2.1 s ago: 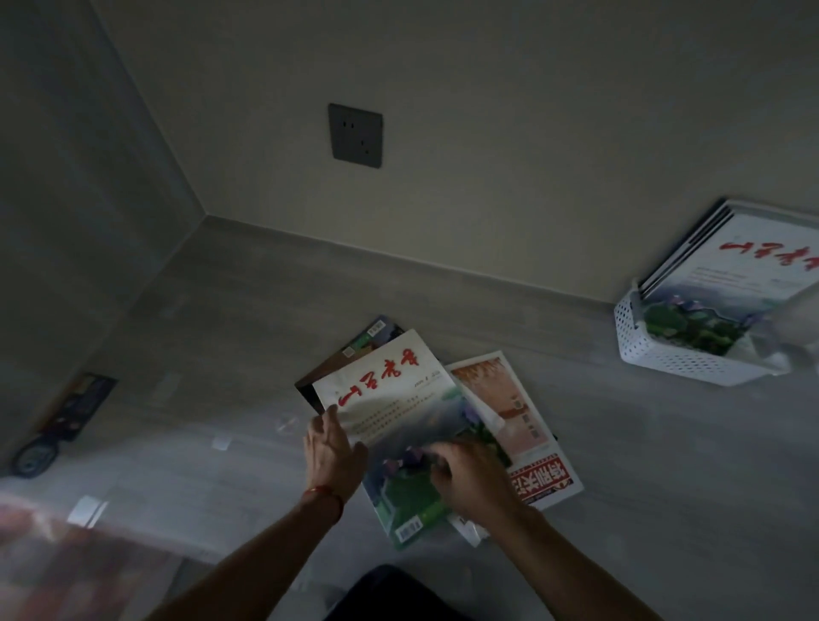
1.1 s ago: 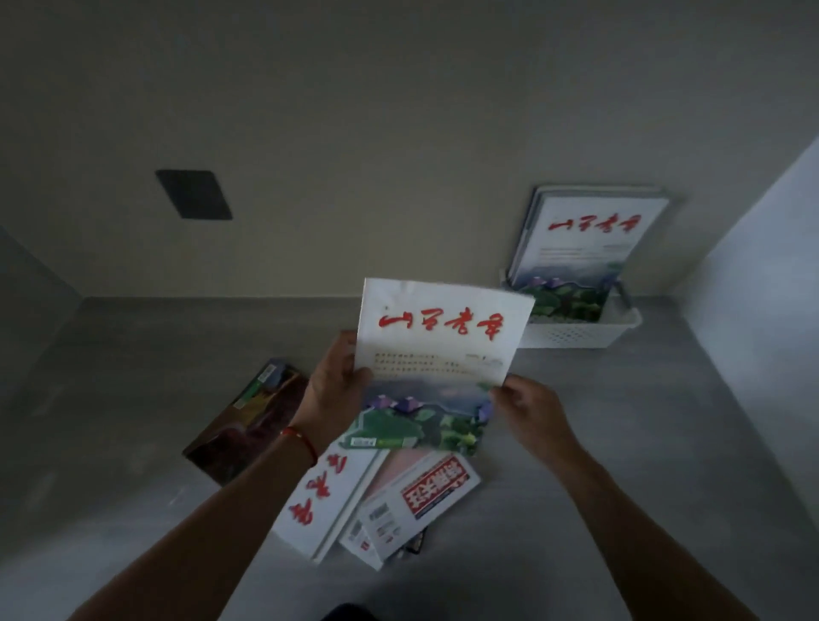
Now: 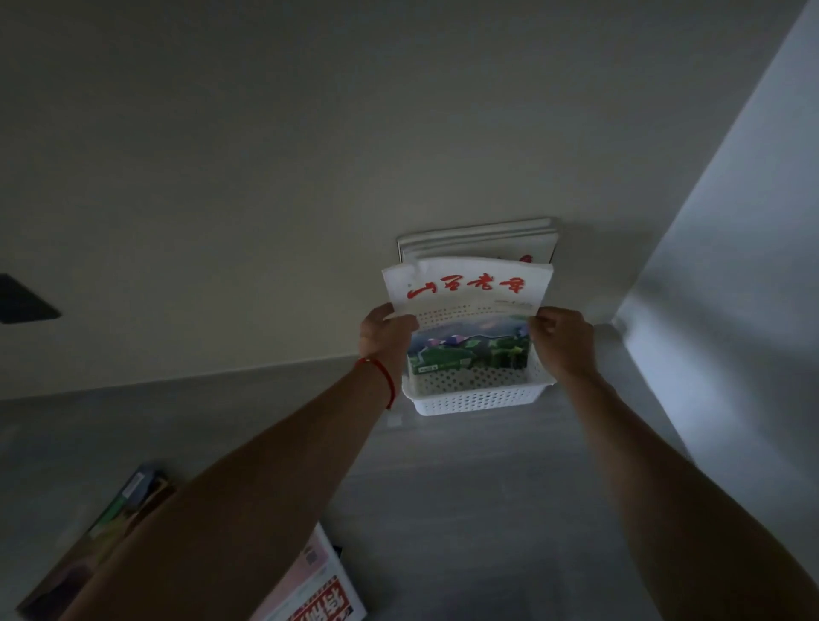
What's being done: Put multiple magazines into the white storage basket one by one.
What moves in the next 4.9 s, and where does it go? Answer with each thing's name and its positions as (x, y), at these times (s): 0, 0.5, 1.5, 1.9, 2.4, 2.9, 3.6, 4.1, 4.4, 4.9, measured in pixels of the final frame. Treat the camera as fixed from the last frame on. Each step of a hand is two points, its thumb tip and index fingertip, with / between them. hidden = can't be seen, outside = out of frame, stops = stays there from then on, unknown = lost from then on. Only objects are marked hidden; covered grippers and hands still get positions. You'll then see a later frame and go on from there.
white magazine with brown picture cover: (102, 544) (102, 544) (146, 581) (119, 605) (209, 522) (401, 405) (481, 319) (477, 315) stops
left hand: (412, 328)/(411, 308) (397, 367)/(392, 332) outside/(145, 599) (119, 568)/(126, 498) (110, 493)/(121, 481) (312, 428)/(321, 417) (415, 330)/(418, 331) (426, 325)/(426, 316) (429, 332)/(431, 310) (425, 346)/(427, 311)
right hand: (534, 321)/(525, 327) (520, 354)/(514, 328) (205, 591)/(228, 535) (164, 570)/(156, 555) (332, 491)/(327, 483) (468, 402)/(467, 381) (534, 312)/(540, 300) (520, 324)/(530, 291) (514, 325)/(530, 292) (505, 324)/(531, 281)

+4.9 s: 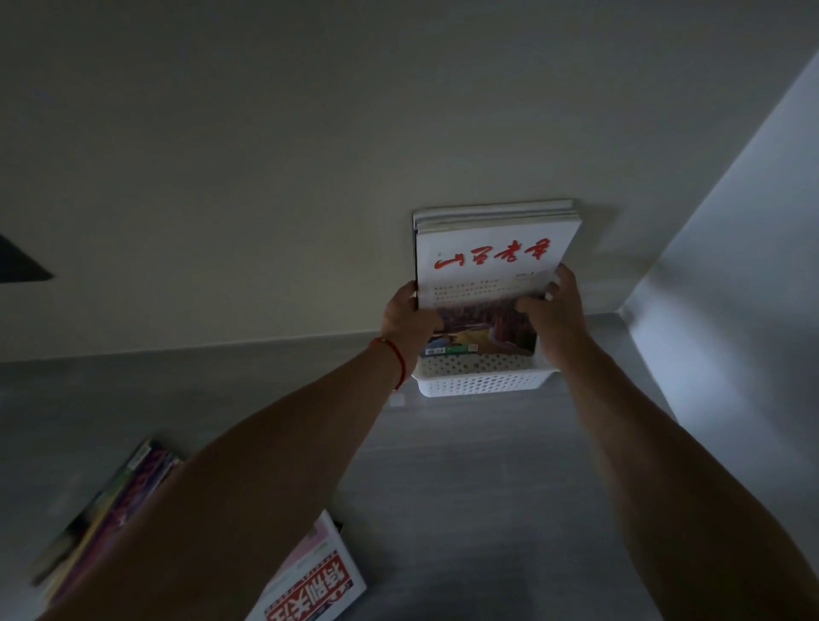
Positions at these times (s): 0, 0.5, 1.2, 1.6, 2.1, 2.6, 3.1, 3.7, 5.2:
white magazine with brown picture cover: (486, 292) (487, 292) (469, 293) (469, 293) (469, 293) (469, 293) (469, 293) hidden hidden
white magazine with purple picture cover: (118, 499) (118, 499) (137, 571) (83, 587) (157, 493) (399, 383) (493, 294) (487, 299) (498, 275)
pink cover magazine with red title box: (307, 571) (307, 571) (307, 571) (307, 571) (307, 571) (307, 571) (307, 571) (307, 571) (246, 545)
left hand: (435, 327)/(437, 291) (424, 330)/(414, 292) (146, 619)/(170, 550) (110, 586)/(91, 514) (49, 491)/(71, 483) (296, 395)/(299, 403) (421, 297)/(422, 294) (435, 315)/(426, 315) (191, 530)/(223, 475)
right hand: (517, 308)/(545, 265) (512, 330)/(535, 282) (229, 546)/(256, 508) (162, 561)/(166, 532) (242, 480)/(311, 403) (481, 404)/(487, 385) (577, 275)/(577, 270) (537, 311)/(542, 280) (255, 534)/(245, 530)

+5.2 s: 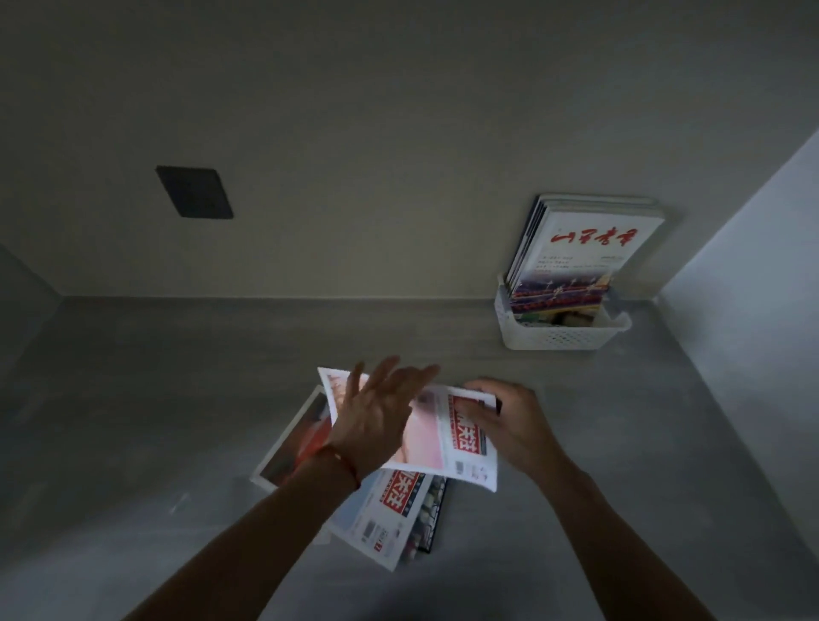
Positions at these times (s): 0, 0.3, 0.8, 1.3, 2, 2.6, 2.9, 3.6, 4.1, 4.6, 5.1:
pink cover magazine with red title box: (416, 429) (485, 394) (558, 332) (597, 265) (565, 285) (569, 275) stops
blue and red cover magazine with red title box: (352, 487) (352, 487) (352, 487) (352, 487) (352, 487) (352, 487) (352, 487) (381, 484) (497, 372) (610, 259) (583, 277)
left hand: (398, 403)/(429, 361) (434, 367)/(447, 367) (512, 320)/(529, 312) (561, 257)/(576, 250) (530, 271)/(528, 272) (453, 359)/(461, 339) (371, 463)/(372, 420) (354, 455)/(369, 410) (459, 348)/(466, 341) (559, 255)/(557, 256) (535, 279)/(538, 288)
right hand: (460, 401)/(454, 397) (597, 362)/(583, 343) (612, 378)/(610, 342) (654, 279)/(653, 276) (613, 286)/(604, 281) (596, 338)/(593, 331) (458, 433)/(451, 431) (429, 450)/(425, 448) (590, 363)/(586, 353) (668, 264)/(669, 256) (620, 282)/(616, 276)

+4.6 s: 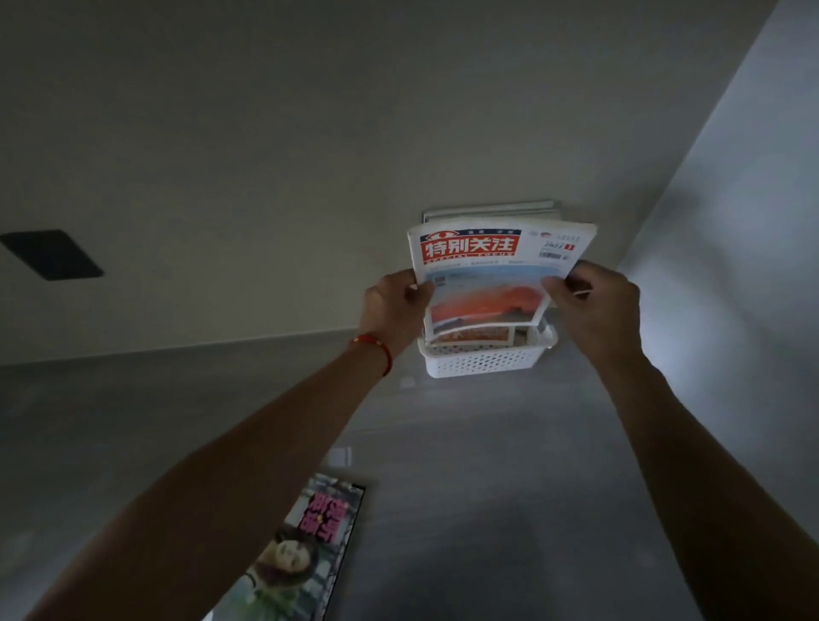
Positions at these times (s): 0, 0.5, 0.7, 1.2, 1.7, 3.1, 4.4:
blue and red cover magazine with red title box: (490, 279) (483, 296) (484, 300) (474, 281) (474, 281) (474, 281) hidden
magazine with woman photo and pink title: (284, 557) (284, 557) (284, 557) (284, 557) (276, 530) (455, 351) (478, 287)
left hand: (426, 282)/(432, 281) (434, 304)/(437, 314) (435, 309)/(441, 316) (385, 357)/(398, 336) (276, 564)/(280, 508) (381, 355)/(385, 365) (381, 363)/(392, 338)
right hand: (550, 279)/(555, 268) (529, 296)/(527, 289) (523, 299)/(524, 290) (508, 317)/(507, 299) (317, 530)/(336, 482) (512, 358)/(513, 355) (512, 338)/(505, 320)

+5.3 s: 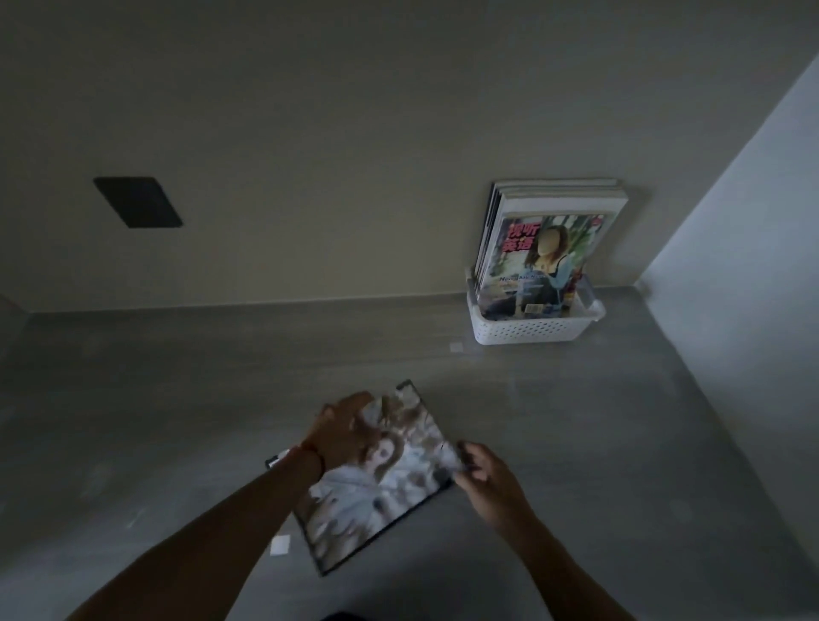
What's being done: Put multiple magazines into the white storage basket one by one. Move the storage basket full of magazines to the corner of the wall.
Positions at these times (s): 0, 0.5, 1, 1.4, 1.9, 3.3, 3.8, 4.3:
magazine with woman photo and pink title: (540, 266) (540, 266) (540, 266) (540, 266) (540, 266) (564, 230) (658, 327) outside
black-bordered magazine with white figure cover: (369, 474) (500, 332) (553, 255) (537, 275) (533, 271) (528, 292) (592, 375) (731, 467)
white perforated storage basket: (532, 324) (532, 324) (532, 324) (532, 324) (532, 324) (541, 338) (579, 426) (686, 514)
left hand: (378, 430)/(368, 399) (453, 318)/(456, 319) (509, 253)/(521, 254) (501, 267)/(509, 267) (506, 282)/(509, 259) (499, 299)/(500, 282) (557, 369)/(559, 351) (688, 441)/(708, 429)
right hand: (454, 472)/(461, 448) (566, 328)/(564, 331) (617, 247)/(611, 249) (590, 268)/(588, 278) (577, 281)/(570, 266) (567, 305)/(591, 290) (636, 414)/(681, 414) (772, 533)/outside

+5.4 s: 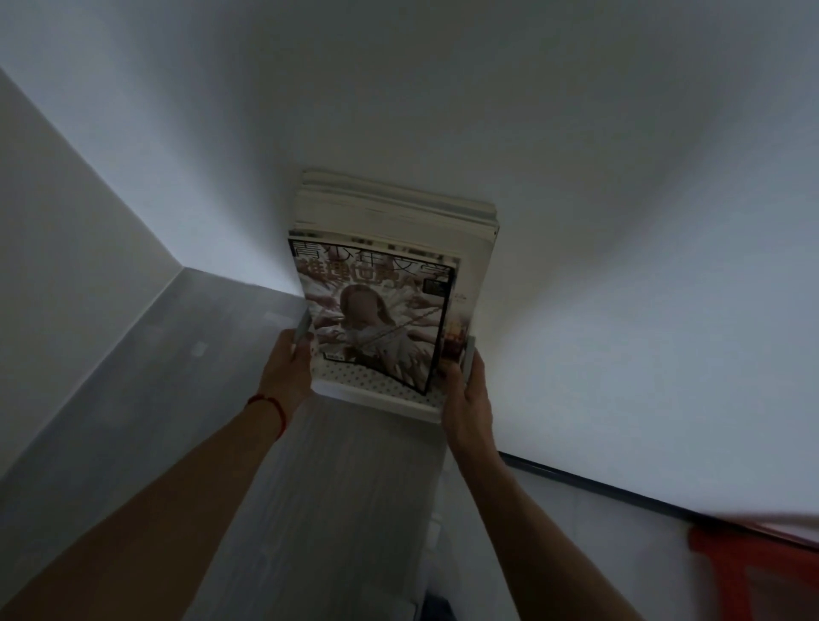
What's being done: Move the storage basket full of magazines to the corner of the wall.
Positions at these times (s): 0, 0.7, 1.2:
left hand: (305, 335)/(313, 332) (302, 318)/(318, 328) (303, 315)/(316, 328)

